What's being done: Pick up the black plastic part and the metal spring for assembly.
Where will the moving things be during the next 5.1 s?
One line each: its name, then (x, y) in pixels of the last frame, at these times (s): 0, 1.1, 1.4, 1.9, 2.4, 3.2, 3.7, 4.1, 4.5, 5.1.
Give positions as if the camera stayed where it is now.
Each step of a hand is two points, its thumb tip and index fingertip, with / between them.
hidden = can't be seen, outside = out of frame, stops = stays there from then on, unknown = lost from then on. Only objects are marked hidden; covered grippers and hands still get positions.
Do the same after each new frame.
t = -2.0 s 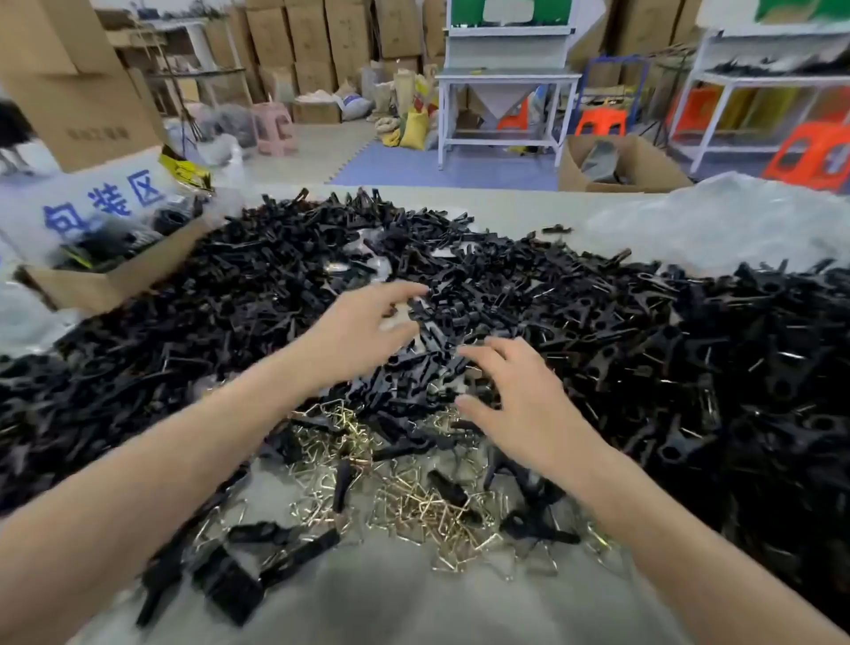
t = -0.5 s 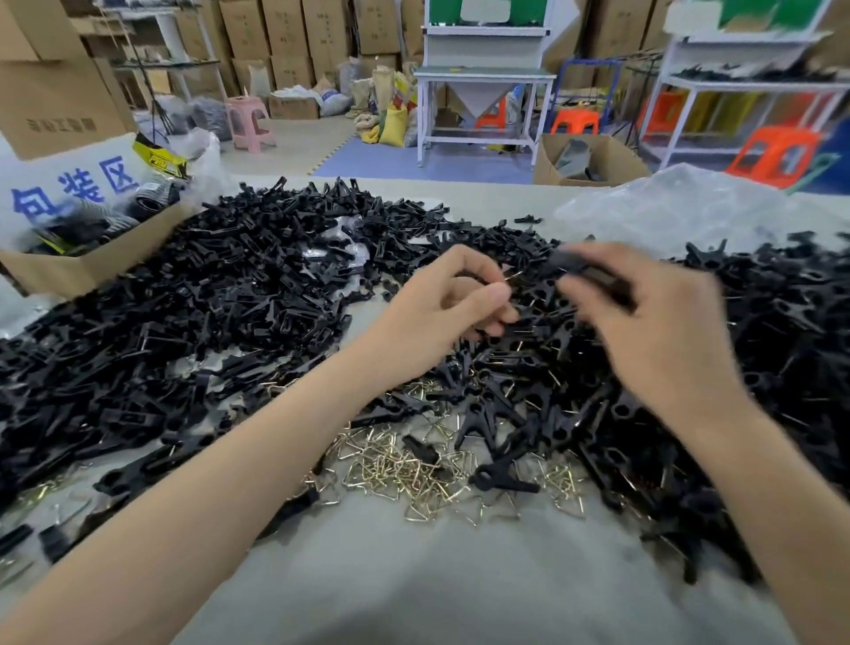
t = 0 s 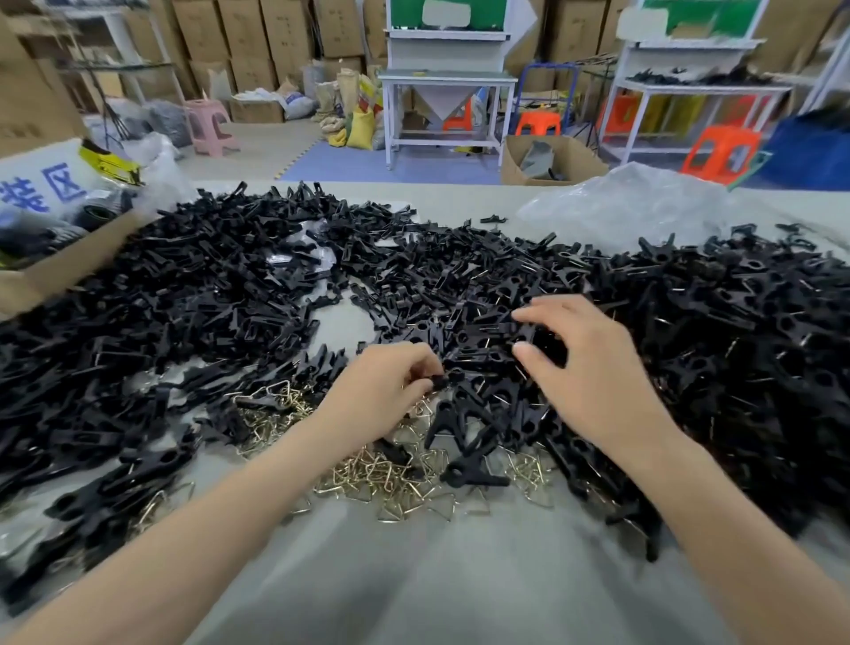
black plastic clip half: hidden (438, 411) (453, 415) (426, 394) (438, 415) (434, 421) (437, 408) (361, 393) (358, 392) (373, 400)
black plastic clip half: hidden hidden hidden (412, 418) (426, 423) (424, 426) (431, 421) (369, 409) (366, 408) (380, 414)
brass wire spring: hidden hidden hidden hidden hidden hidden hidden hidden (408, 498) (436, 455)
left hand: (431, 381)/(442, 373) (338, 356)/(333, 358) (368, 358)/(367, 356) (425, 425)/(418, 370) (432, 429)/(430, 389) (437, 430)/(432, 388) (428, 426)/(425, 399) (361, 410)/(356, 385) (360, 407)/(351, 390) (378, 418)/(370, 390)
right hand: (514, 342)/(512, 306) (444, 389)/(435, 384) (459, 386)/(447, 364) (448, 411)/(439, 398) (444, 407)/(435, 401) (439, 411)/(433, 409) (424, 438)/(424, 399) (428, 472)/(424, 472) (378, 516)/(394, 483) (438, 442)/(435, 444)

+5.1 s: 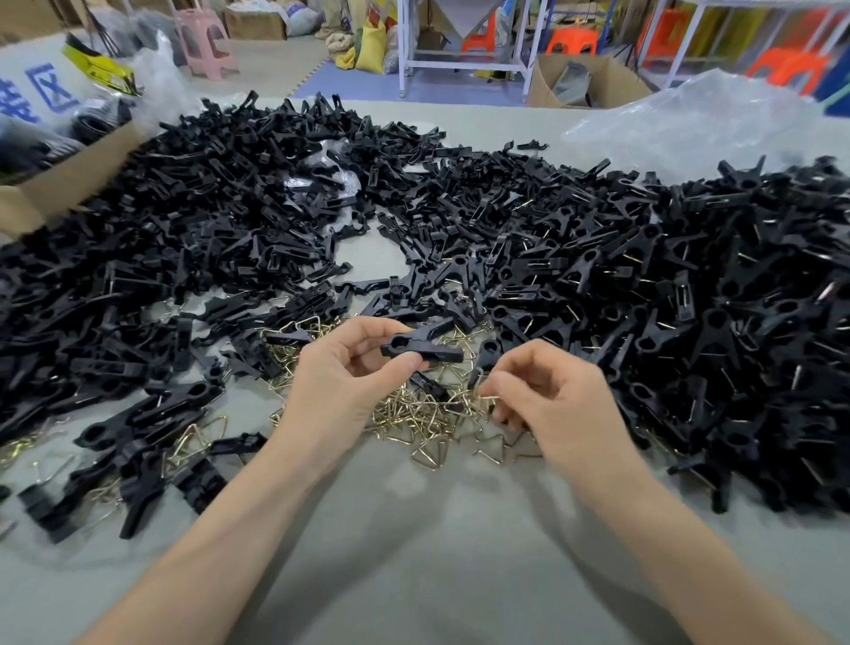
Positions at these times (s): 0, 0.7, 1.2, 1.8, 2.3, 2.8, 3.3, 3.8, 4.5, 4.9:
black plastic clip half: (420, 336) (440, 356) (433, 353) (456, 355) (458, 349) (460, 352) (463, 372) (464, 372) (465, 384) (472, 389)
black plastic clip half: (428, 352) (445, 373) (441, 370) (462, 376) (459, 370) (461, 376) (468, 393) (472, 393) (474, 404) (483, 410)
brass wire spring: (489, 398) (491, 382) (524, 359) (495, 368) (494, 364) (484, 362) (490, 383) (497, 384) (490, 392) (489, 396)
left hand: (426, 356)/(416, 326) (437, 385)/(433, 356) (440, 381)/(429, 352) (453, 392)/(450, 355) (449, 391)/(453, 349) (454, 394)/(451, 351) (458, 405)/(462, 369) (461, 404)/(464, 363) (475, 420)/(473, 375) (483, 431)/(480, 384)
right hand: (490, 384)/(489, 386) (502, 378)/(486, 376) (528, 338)/(501, 348) (506, 346)/(516, 322) (501, 337)/(518, 317) (494, 347)/(511, 328) (492, 380)/(502, 332) (504, 364)/(450, 367) (497, 376)/(462, 386) (493, 381)/(472, 391)

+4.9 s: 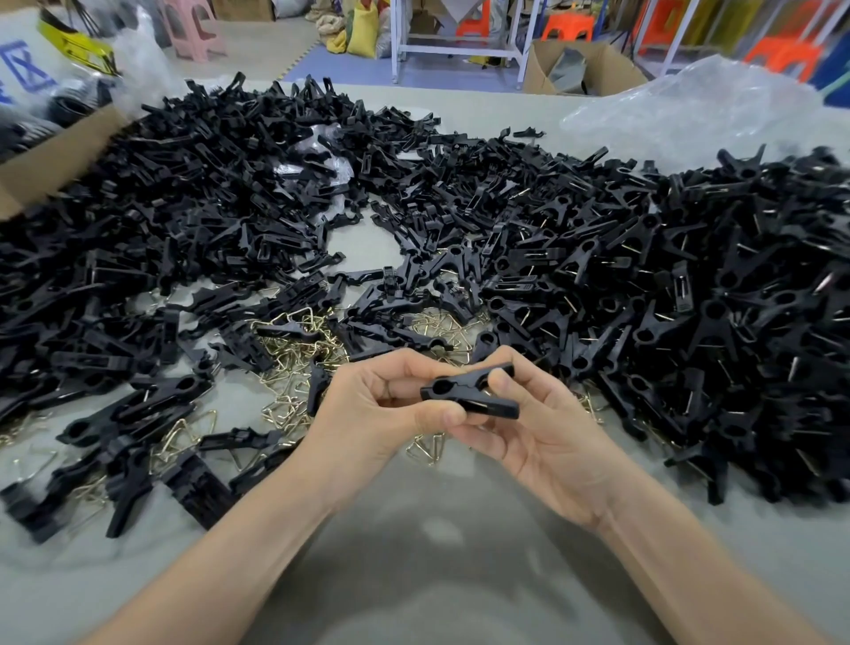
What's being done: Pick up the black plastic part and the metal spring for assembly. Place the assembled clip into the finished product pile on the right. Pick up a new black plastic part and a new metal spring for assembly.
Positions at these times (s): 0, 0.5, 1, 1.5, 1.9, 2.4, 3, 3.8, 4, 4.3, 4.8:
black plastic clip half: (467, 380) (451, 368) (464, 371) (663, 281) hidden hidden hidden hidden hidden hidden hidden
black plastic clip half: (478, 402) (460, 388) (458, 383) (663, 294) hidden hidden hidden hidden hidden hidden hidden
brass wire spring: (485, 387) (469, 377) (469, 385) hidden hidden hidden hidden hidden hidden hidden hidden
black plastic clip half: hidden hidden hidden (430, 380) (438, 411) (402, 393) (397, 398) (396, 373) (406, 358) (425, 362) (413, 365)
left hand: (479, 423)/(475, 375) (454, 399)/(456, 365) (469, 410)/(457, 314) (456, 393)/(465, 349) (459, 434)/(457, 407) (408, 342)/(415, 321) (406, 402)/(407, 395) (405, 376)/(419, 349) (403, 351)/(418, 338) (420, 372)/(422, 357) (431, 370)/(436, 318)
right hand: (489, 372)/(467, 382) (467, 431)/(467, 350) (468, 402)/(482, 374) (646, 307)/(685, 259) (487, 389)/(515, 379) (502, 358)/(492, 354) (482, 310)/(444, 322) (442, 351)/(439, 347) (453, 356)/(448, 338) (461, 361)/(446, 339) (444, 376)/(428, 343)

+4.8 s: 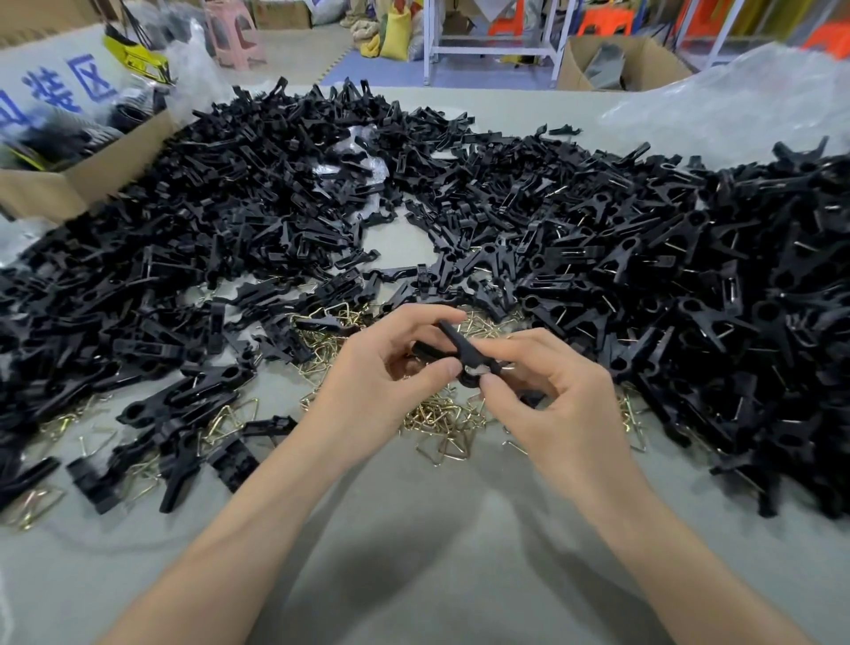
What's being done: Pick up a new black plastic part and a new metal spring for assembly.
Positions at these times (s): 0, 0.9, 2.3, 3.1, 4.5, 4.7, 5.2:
black plastic clip half: (444, 360) (438, 353) (457, 347) (456, 377) (453, 326) (459, 337) (471, 351)
black plastic clip half: (465, 347) (482, 347) (498, 349) (471, 351) (456, 308) (457, 318) (470, 333)
left hand: (461, 366)/(467, 315) (471, 374)/(449, 237) (467, 363)/(470, 290) (487, 391)/(476, 282) (464, 352)/(465, 320) (452, 350)/(455, 310) (472, 358)/(475, 314)
right hand: (474, 373)/(459, 340) (474, 365)/(472, 340) (479, 366)/(478, 340) (480, 367)/(467, 341) (500, 358)/(477, 329) (542, 334)/(525, 309) (527, 344)/(536, 333)

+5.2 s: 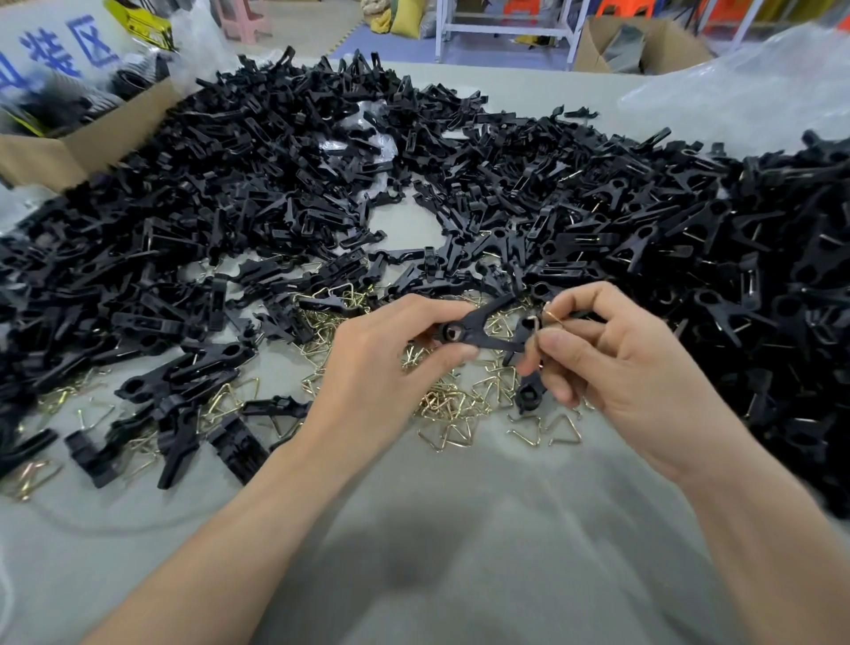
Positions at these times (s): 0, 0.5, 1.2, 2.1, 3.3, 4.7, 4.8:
black plastic clip half: (479, 335) (491, 352) (495, 363) (496, 372) (490, 348) (502, 381) (503, 384)
black plastic clip half: (479, 317) (492, 332) (498, 344) (498, 353) (495, 330) (502, 341) (502, 343)
brass wire spring: (550, 317) (522, 350) (519, 357) (513, 362) (511, 349) hidden hidden
left hand: (480, 342)/(485, 298) (482, 358)/(488, 319) (487, 367)/(495, 332) (485, 380)/(491, 343) (477, 359)/(496, 318) (485, 377)/(490, 350) (487, 378)/(489, 353)
right hand: (537, 330)/(547, 320) (527, 344)/(528, 346) (515, 354)/(524, 355) (507, 359)/(519, 368) (525, 350)/(504, 363) (479, 355)/(463, 384) (460, 364)/(464, 385)

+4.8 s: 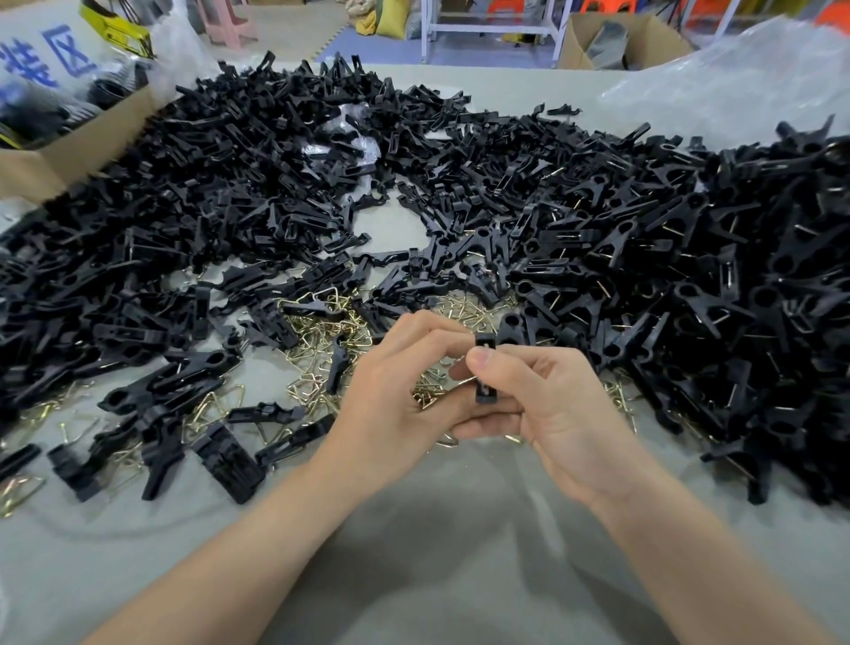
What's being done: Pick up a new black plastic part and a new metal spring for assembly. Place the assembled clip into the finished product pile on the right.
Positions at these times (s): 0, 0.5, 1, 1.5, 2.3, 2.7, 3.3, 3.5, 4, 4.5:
black plastic clip half: (486, 384) (483, 386) (478, 387) (487, 342) (481, 307) (502, 337) hidden hidden hidden hidden
black plastic clip half: (485, 343) (484, 346) (477, 347) (482, 320) (475, 287) (500, 318) hidden hidden hidden hidden
black plastic clip half: hidden hidden hidden hidden hidden hidden (425, 341) (415, 349) (387, 315) (415, 291)
black plastic clip half: hidden hidden hidden hidden hidden hidden hidden hidden (512, 360) (461, 308)
left hand: (471, 379)/(474, 353) (490, 386)/(495, 325) (496, 390)/(488, 337) (490, 365)/(474, 289) (465, 345)/(456, 284) (471, 343)/(469, 336) (430, 364)/(437, 327) (409, 359)/(423, 341) (376, 299)/(397, 265) (399, 307)/(408, 278)
right hand: (442, 366)/(448, 387) (468, 370)/(444, 378) (461, 373)/(440, 376) (523, 308)/(499, 334) (501, 326)/(469, 308) (465, 358)/(453, 318) (769, 223)/(643, 222) (473, 347)/(463, 309) (478, 355)/(476, 351) (460, 313)/(452, 306)

